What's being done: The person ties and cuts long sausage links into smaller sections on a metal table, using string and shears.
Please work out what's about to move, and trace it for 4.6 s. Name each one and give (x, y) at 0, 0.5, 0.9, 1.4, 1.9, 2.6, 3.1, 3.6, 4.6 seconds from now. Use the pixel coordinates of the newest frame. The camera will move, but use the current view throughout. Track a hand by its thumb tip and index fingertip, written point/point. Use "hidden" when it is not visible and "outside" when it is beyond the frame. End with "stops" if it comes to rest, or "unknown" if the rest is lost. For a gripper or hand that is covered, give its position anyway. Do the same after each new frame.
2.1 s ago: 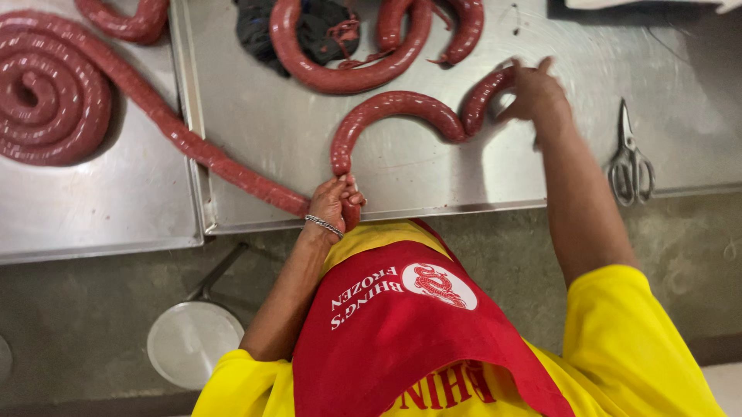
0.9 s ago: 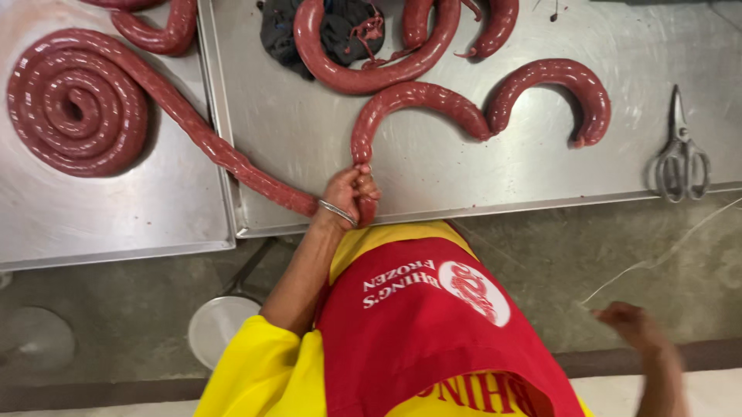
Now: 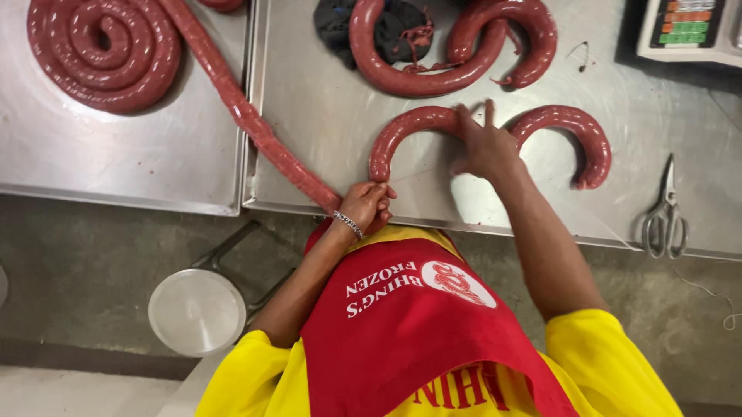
metal kitchen shears: (667, 211) (667, 211) (667, 211) (667, 211) (667, 211) (571, 211) (451, 194) (543, 198) (602, 165)
long coiled sausage: (226, 90) (229, 86) (213, 72) (240, 73) (231, 81) (246, 67) (255, 62) (262, 68) (253, 71)
two-link sausage section: (510, 133) (511, 138) (511, 138) (511, 138) (511, 138) (511, 138) (511, 138) (511, 138) (534, 164)
thin white string: (603, 226) (576, 202) (483, 226) (513, 280) (598, 284) (406, 192) (524, 224) (702, 272) outside
left hand: (385, 184)/(392, 197) (370, 154)/(398, 175) (406, 164)/(413, 161) (390, 160)/(395, 154) (376, 162)/(386, 153) (379, 158)/(388, 159) (391, 162)/(399, 169) (395, 157)/(401, 159) (408, 184)/(416, 189)
right hand: (454, 177)/(461, 104) (425, 208)/(399, 194) (501, 247)/(499, 228) (576, 342)/(574, 336) (655, 283)/(651, 297) (581, 239)/(545, 215) (464, 215)/(447, 216) (536, 200)/(534, 199) (525, 186)/(535, 180)

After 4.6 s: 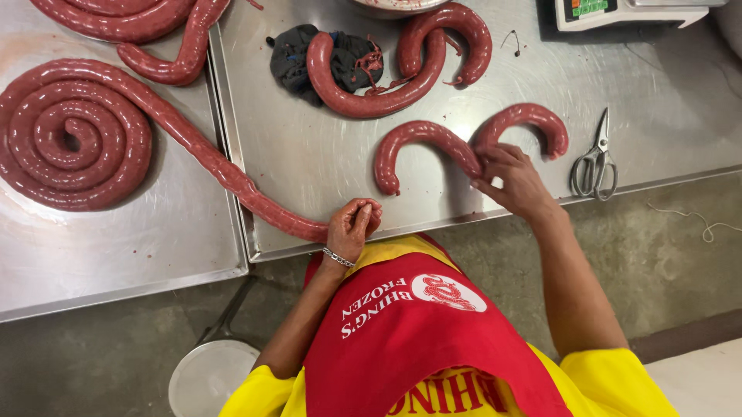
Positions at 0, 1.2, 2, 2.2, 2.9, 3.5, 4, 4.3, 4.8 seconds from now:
long coiled sausage: (185, 133) hidden hidden (155, 157) (173, 97) (151, 97) (159, 102) (229, 75) (236, 90)
two-link sausage section: (478, 162) outside outside outside hidden hidden hidden hidden hidden
thin white string: (690, 220) (735, 258) outside outside (586, 170) (430, 157) (451, 176) (463, 187) (481, 204)
left hand: (369, 206)/(377, 209) (259, 142)/(264, 147) (260, 134)/(265, 141) (285, 144)/(282, 153) (305, 162)/(315, 163) (321, 161)/(327, 171) (409, 165)/(407, 150) (452, 180)/(451, 148) (424, 145)/(426, 159)
right hand: (476, 183)/(482, 175) outside outside (640, 79)/(637, 76) (484, 146)/(479, 146) (467, 159)/(465, 160) (411, 207)/(404, 192) (459, 157)/(454, 160) (527, 244)/(528, 243)

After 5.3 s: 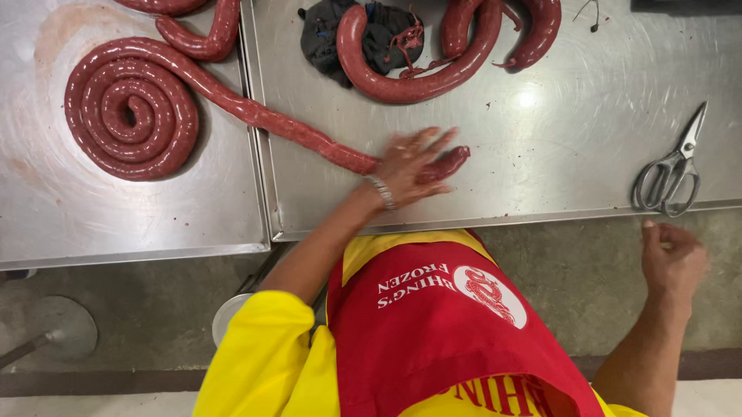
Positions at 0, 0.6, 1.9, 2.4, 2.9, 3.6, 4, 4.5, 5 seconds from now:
metal kitchen shears: (678, 164) (678, 164) outside (722, 198) (713, 139) (644, 166) (718, 147) outside outside
long coiled sausage: (243, 110) (252, 120) (333, 161) (323, 137) stops
thin white string: (556, 185) (517, 184) hidden hidden hidden hidden (563, 165) (534, 161) (549, 162)
left hand: (444, 191)/(450, 134) (371, 210)/(359, 174) (576, 129)/(566, 121) (636, 71)/(624, 77) (650, 74)/(640, 75) (622, 63)/(613, 54) (548, 152)/(554, 141) (519, 161)/(524, 150) (480, 141)/(491, 146)
right hand: (649, 227)/(657, 230) (422, 184)/(424, 179) (610, 263)/(618, 235) (552, 233)/(569, 211) (550, 175)/(564, 165) (547, 203)/(559, 195) (667, 180)/(685, 185) (556, 160)/(546, 162) (505, 133)/(482, 114)

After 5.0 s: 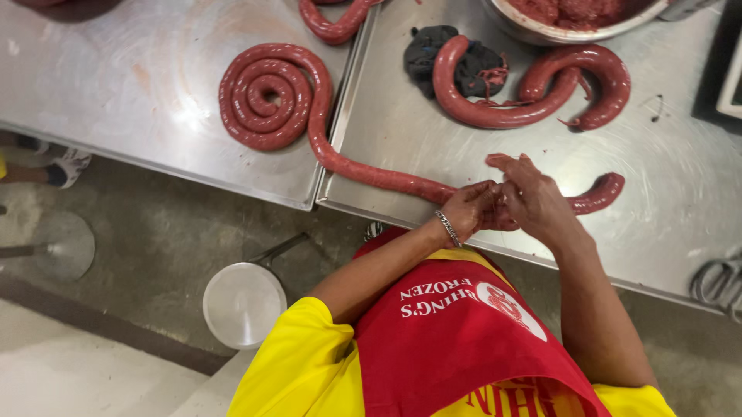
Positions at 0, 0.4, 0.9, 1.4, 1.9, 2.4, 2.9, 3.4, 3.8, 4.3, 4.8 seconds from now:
long coiled sausage: (336, 162) (336, 162) (336, 162) (363, 168) (375, 170) (358, 170) (360, 173) (370, 167) (368, 169) (341, 155) (330, 154)
thin white string: (539, 221) (543, 226) (548, 231) (544, 264) (547, 267) (546, 262) (546, 257) (546, 252) (524, 252) stops
left hand: (493, 187)/(502, 194) (544, 224)/(549, 227) (537, 229)/(531, 234) (477, 230)/(478, 209) (494, 235)/(495, 200) (470, 176)/(477, 198) (485, 183)/(486, 207) (511, 197)/(513, 204) (490, 191)/(499, 207) (428, 137)/(441, 159) (400, 152)/(418, 172)
right hand: (511, 183)/(493, 161) (526, 238)/(527, 224) (601, 257)/(613, 221) (653, 262)/(708, 259) (620, 258)/(697, 250) (591, 251)/(640, 214) (537, 177)/(541, 131) (515, 254)/(490, 216) (520, 250)/(524, 235) (430, 217)/(429, 213) (404, 209)/(411, 213)

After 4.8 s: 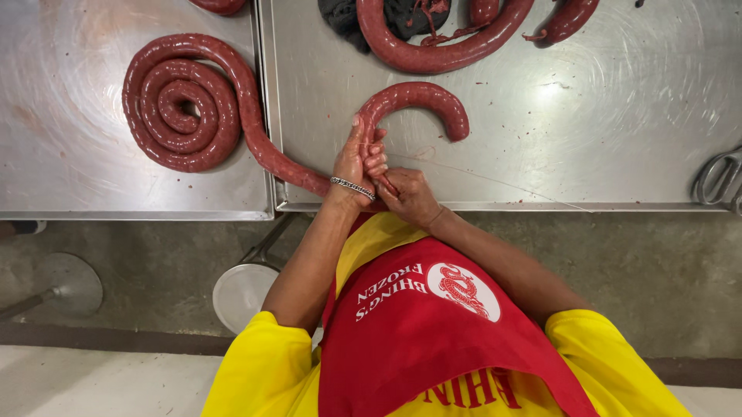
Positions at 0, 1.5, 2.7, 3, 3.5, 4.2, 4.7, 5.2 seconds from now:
long coiled sausage: (267, 156) (295, 156) (306, 151) (306, 148) (289, 145) (286, 148) (289, 142) (284, 139)
thin white string: (499, 182) hidden hidden hidden (500, 184) (661, 243) (575, 269) (593, 269)
left hand: (354, 119)/(381, 135) (449, 80)/(464, 111) (446, 113)/(456, 135) (449, 117)/(459, 136) (446, 115)/(445, 143) (449, 118)/(449, 141) (457, 125)/(455, 137) (464, 133)/(468, 140)
right hand: (375, 184)/(384, 185) (451, 167)/(437, 178) (487, 152)/(493, 128) (505, 149)/(502, 148) (556, 215)/(552, 211) (621, 258)/(616, 260) (626, 300)/(613, 305) (543, 118)/(594, 85)

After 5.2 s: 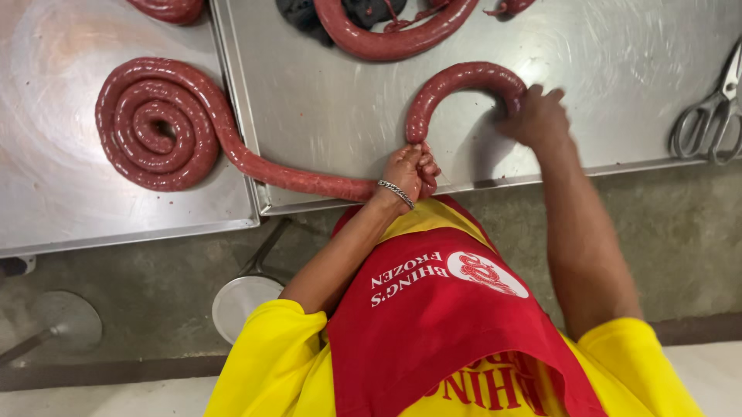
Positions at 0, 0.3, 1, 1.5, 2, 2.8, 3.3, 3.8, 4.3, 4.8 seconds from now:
long coiled sausage: (247, 162) (256, 160) (249, 165) (247, 171) (259, 154) (243, 145) (242, 156) (261, 149) (257, 139) (240, 164)
thin white string: (573, 262) (583, 262) (609, 262) (484, 172) outside (632, 225) (662, 219) (623, 227) (581, 235) (590, 240)
left hand: (422, 143)/(427, 149) (433, 147)/(441, 152) (421, 132)/(426, 140) (432, 147)/(438, 161) (427, 140)/(438, 150) (428, 130)/(431, 131) (423, 150)/(429, 146) (424, 144)/(429, 137) (433, 122)/(436, 129) (405, 113)/(405, 113)
right hand: (495, 124)/(538, 89) (453, 158)/(436, 130) (642, 309)/(632, 308) (584, 193)/(598, 164) (464, 180)/(446, 113) (600, 274)/(592, 270) (646, 237)/(633, 236) (437, 149)/(403, 110) (570, 205)/(571, 170) (633, 278)/(634, 282)

